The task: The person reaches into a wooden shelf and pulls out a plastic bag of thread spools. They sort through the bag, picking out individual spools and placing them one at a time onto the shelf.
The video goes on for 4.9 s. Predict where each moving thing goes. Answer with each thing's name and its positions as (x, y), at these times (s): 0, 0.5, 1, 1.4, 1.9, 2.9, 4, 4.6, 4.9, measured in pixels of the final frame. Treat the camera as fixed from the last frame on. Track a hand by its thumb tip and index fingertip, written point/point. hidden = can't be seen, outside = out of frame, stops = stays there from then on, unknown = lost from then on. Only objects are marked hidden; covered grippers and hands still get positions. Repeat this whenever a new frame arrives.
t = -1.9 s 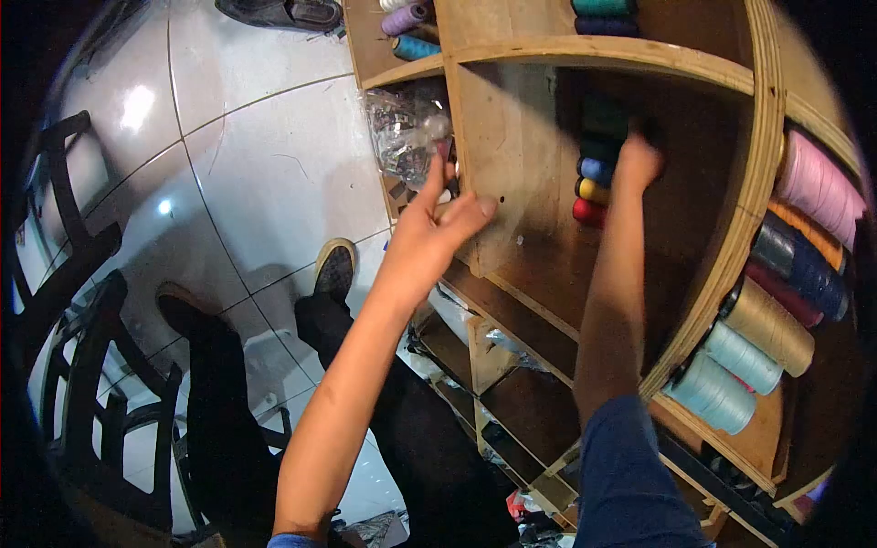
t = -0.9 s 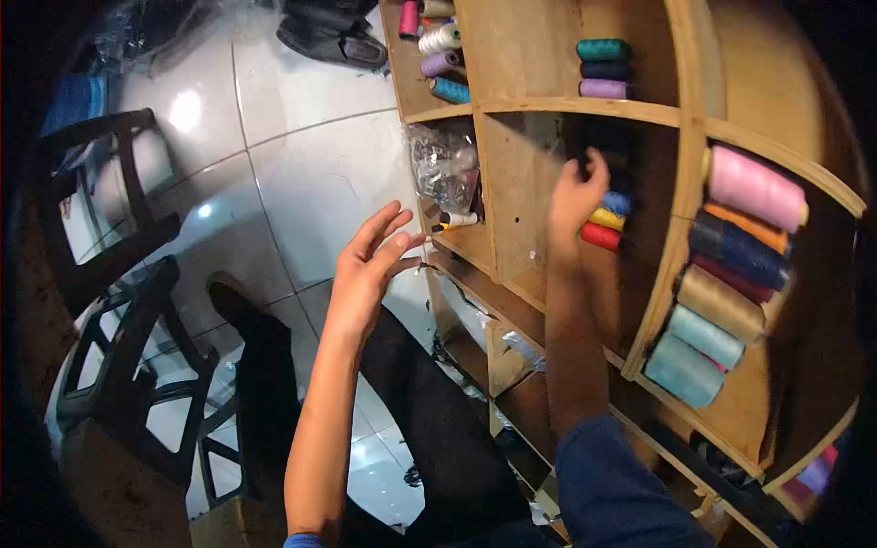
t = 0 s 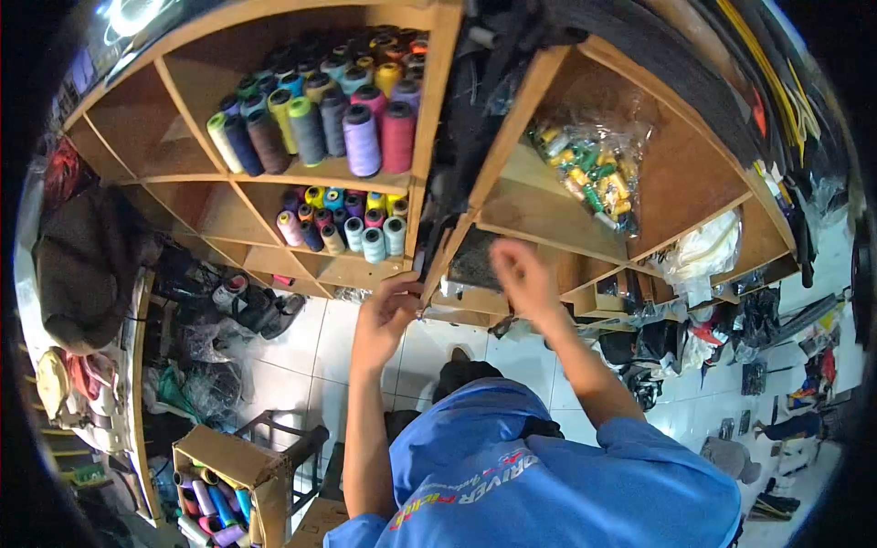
clear plastic bag of thread spools: (589, 167) (597, 173) (619, 162) (627, 171) (619, 203) (483, 341) (484, 311) (452, 316) (456, 317)
small packet of yellow and green spools: hidden hidden hidden (549, 140) (548, 223) (394, 371) (425, 342) (396, 355) (397, 358)
dark green thread spool: hidden hidden hidden hidden hidden (464, 314) (499, 118) (491, 126) (497, 126)
left hand: (412, 306)/(415, 277) (541, 224)/(542, 207) (598, 149)/(574, 134) (599, 139)/(605, 140) (596, 182)/(617, 189) (440, 334)/(455, 321) (452, 329)/(449, 298) (425, 340)/(414, 313) (425, 338)/(423, 313)
right hand: (499, 262)/(497, 249) (597, 147)/(602, 128) (611, 218)/(612, 198) (617, 232)/(620, 206) (642, 291)/(638, 257) (458, 364)/(448, 341) (505, 106)/(509, 93) (490, 99)/(492, 93) (503, 109)/(507, 107)

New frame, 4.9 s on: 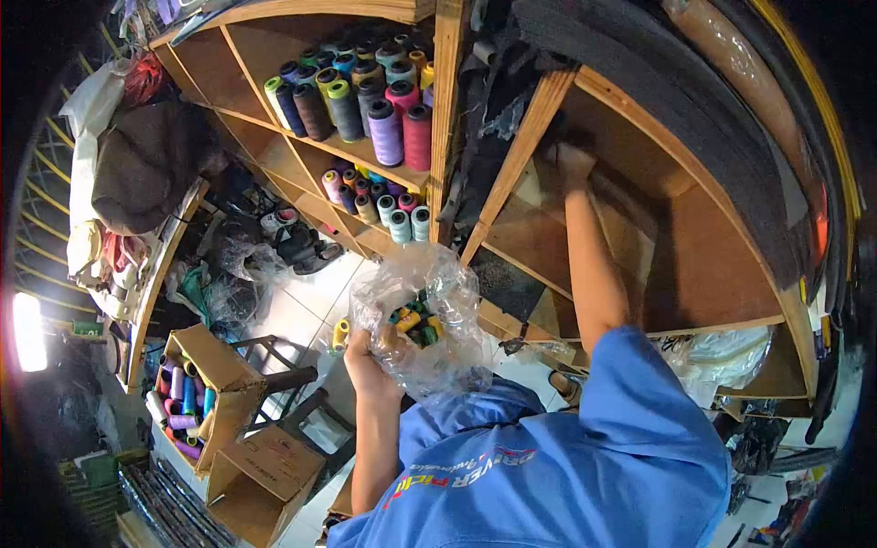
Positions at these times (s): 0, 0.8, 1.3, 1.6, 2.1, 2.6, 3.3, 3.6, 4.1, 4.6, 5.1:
clear plastic bag of thread spools: (418, 321) (433, 343) (426, 321) (430, 317) (423, 316) (420, 313) (421, 328) (423, 326) (447, 320) (450, 323) (431, 314)
small packet of yellow and green spools: (340, 334) (349, 336) (344, 310) (348, 324) (349, 335) (343, 329) (341, 319) (338, 317) (362, 311) (367, 312) (348, 323)
dark green thread spool: (548, 149) (556, 126) stops
yellow thread spool: hidden hidden (506, 249) (571, 147) (568, 131) stops
white thread spool: hidden hidden (419, 332) hidden hidden hidden hidden hidden hidden hidden (556, 191)
left hand: (371, 327)/(378, 306) (391, 324)/(400, 323) (379, 309)/(393, 290) (374, 310)/(392, 289) (368, 320)/(377, 298) (368, 315)/(378, 290) (378, 315)/(388, 303) (375, 311)/(386, 298) (396, 302)/(411, 290) (393, 306)/(408, 293) (373, 310)/(389, 293)
right hand: (558, 133)/(565, 132) (419, 330)/(411, 315) (514, 251)/(512, 241) (581, 137)/(588, 137) (563, 120)/(568, 117) (575, 153)/(583, 154) (424, 309)/(420, 304) (434, 308)/(427, 286) (465, 311)/(463, 306) (466, 316)/(467, 309) (564, 199)/(563, 183)

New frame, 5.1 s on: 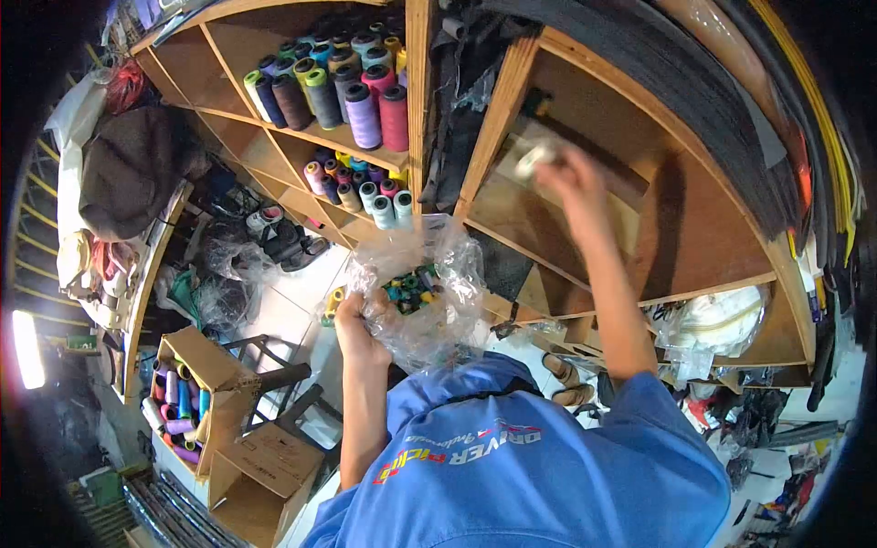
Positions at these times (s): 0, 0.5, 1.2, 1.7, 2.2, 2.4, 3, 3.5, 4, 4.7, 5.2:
clear plastic bag of thread spools: (415, 290) (405, 297) (399, 299) (393, 306) (393, 313) (396, 306) (416, 296) (411, 293) (418, 294) (349, 366) (338, 380)
small packet of yellow and green spools: (333, 304) (326, 321) (321, 325) (317, 317) (315, 331) (317, 319) (335, 315) (333, 318) (308, 346) (266, 396) (261, 417)
white thread spool: (533, 160) (555, 113) stops
teal thread spool: hidden hidden hidden hidden (380, 309) (400, 298) (582, 129) (581, 119) (560, 176) (324, 329) (318, 348)
left hand: (357, 289)/(372, 272) (347, 306)/(360, 282) (343, 310)/(352, 291) (345, 305)/(355, 291) (338, 309)/(351, 289) (341, 304)/(354, 282) (357, 304)/(371, 282) (356, 301)/(366, 278) (359, 278)/(351, 270) (322, 348)/(309, 320) (311, 369)/(297, 337)
right hand: (541, 167)/(540, 154) (554, 106)/(562, 105) (560, 113)/(567, 111) (404, 297)/(389, 288) (390, 315)/(387, 303) (415, 302)/(404, 282) (588, 131)/(579, 130) (583, 114)/(585, 108) (574, 183)/(549, 169) (345, 345)/(299, 271) (316, 334)/(288, 333)

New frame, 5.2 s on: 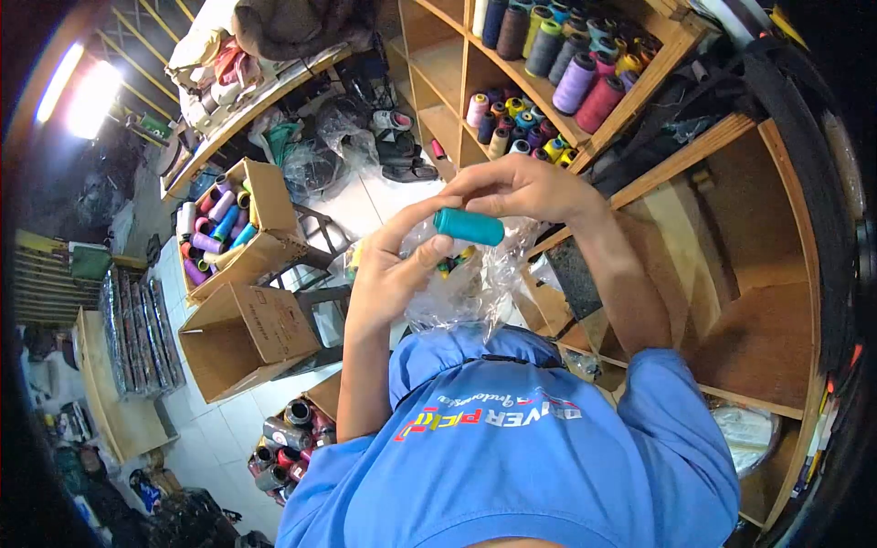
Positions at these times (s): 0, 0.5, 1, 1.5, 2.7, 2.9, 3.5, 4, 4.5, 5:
clear plastic bag of thread spools: (466, 267) (468, 267) (469, 275) (476, 274) (502, 277) (516, 265) (519, 258) (502, 249) (495, 253) (484, 251)
small packet of yellow and green spools: (355, 256) (356, 259) (367, 259) (369, 251) (410, 246) (429, 236) hidden hidden (412, 218) (401, 192)
teal thread spool: (469, 226) (457, 218) (454, 207) (455, 208) (517, 223) (578, 222) (718, 200) stops
left hand: (453, 239)/(450, 205) (433, 230)/(434, 196) (450, 220)/(444, 194) (437, 220)/(436, 188) (490, 239)/(490, 208) (493, 228)/(486, 184) (495, 223)/(475, 201) (478, 212)/(454, 193) (467, 213)/(453, 195) (459, 194)/(454, 179)
right hand: (471, 215)/(439, 199) (470, 184)/(456, 176) (476, 210)/(477, 201) (477, 215)/(459, 200) (522, 225)/(508, 227) (571, 227)/(560, 218) (718, 189)/(731, 192) (707, 193)/(721, 193) (702, 194)/(700, 204) (453, 227)/(450, 211)

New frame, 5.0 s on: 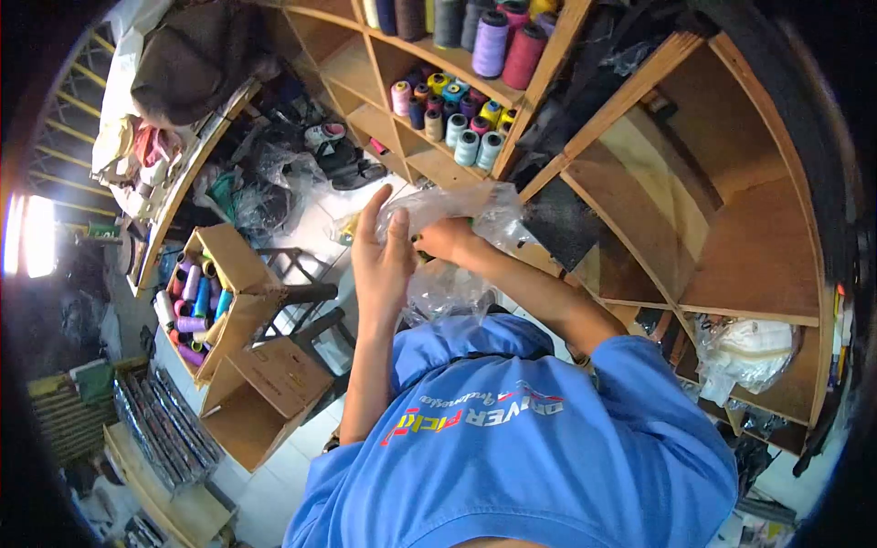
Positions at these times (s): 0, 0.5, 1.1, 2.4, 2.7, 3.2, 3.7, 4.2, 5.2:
clear plastic bag of thread spools: (449, 258) (445, 234) (489, 242) (474, 257) (467, 262) (480, 251) (505, 248) (498, 247) (492, 266)
small packet of yellow and green spools: (345, 229) hidden hidden (370, 243) (361, 254) hidden hidden hidden (387, 239)
green thread spool: hidden (610, 168) (674, 125) stops
green thread spool: hidden hidden hidden hidden hidden (559, 214) (688, 136) stops
left hand: (403, 211)/(394, 192) (389, 196)/(388, 181) (425, 213)/(416, 199) (414, 219)/(410, 204) (400, 231)/(402, 214) (407, 217)/(423, 223) (440, 213)/(453, 225) (433, 217)/(446, 226) (425, 217)/(439, 228)
right hand: (414, 230)/(406, 215) (614, 171)/(620, 150) (679, 116)/(686, 111) (436, 256)/(425, 242) (403, 242)/(396, 228) (558, 222)/(565, 198) (684, 131)/(694, 134) (679, 124)/(688, 124) (454, 253)/(444, 245)

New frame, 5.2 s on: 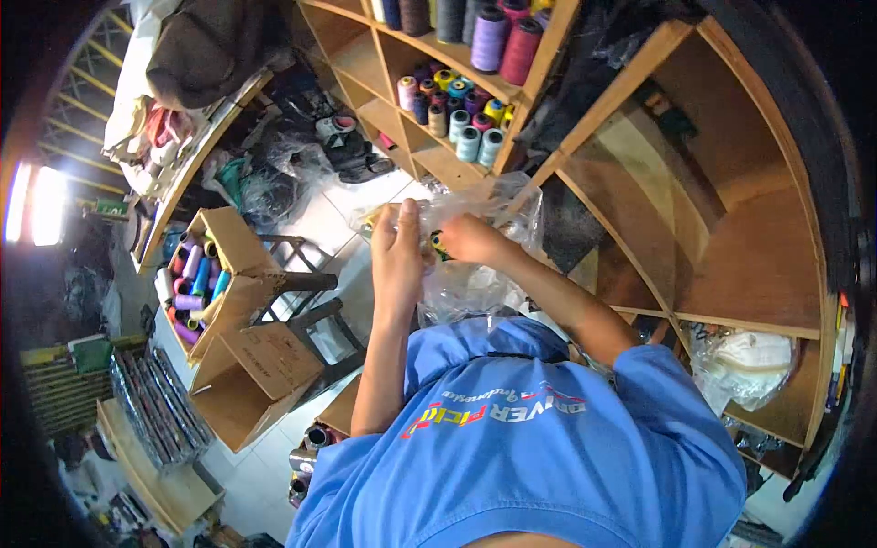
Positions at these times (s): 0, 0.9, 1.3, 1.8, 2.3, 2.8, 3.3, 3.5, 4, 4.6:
clear plastic bag of thread spools: (473, 253) (475, 263) (510, 255) (525, 252) (514, 247) (506, 251) (502, 271) (500, 270) (511, 253) (514, 250)
small packet of yellow and green spools: (370, 221) (377, 223) (423, 204) (441, 205) (429, 206) (416, 205) (409, 218) (401, 223) (425, 203) (437, 201)
green thread spool: hidden (438, 253) (668, 173) (698, 153) (696, 150) stops
yellow thread spool: hidden hidden hidden hidden hidden hidden hidden (455, 263) (653, 178) (706, 158)
left hand: (408, 201)/(422, 213) (403, 211)/(421, 220) (444, 195)/(458, 210) (464, 195)/(476, 210) (453, 194)/(465, 210) (446, 202)/(455, 208) (438, 211)/(453, 219) (431, 214)/(446, 226) (446, 195)/(462, 210) (448, 194)/(464, 207)
right hand: (443, 243)/(435, 236) (446, 265)/(440, 245) (673, 184)/(669, 165) (694, 140)/(703, 140) (691, 140)/(700, 139) (662, 154)/(650, 155) (455, 245)/(450, 230) (454, 267)/(451, 252) (658, 188)/(664, 158) (701, 148)/(709, 149)

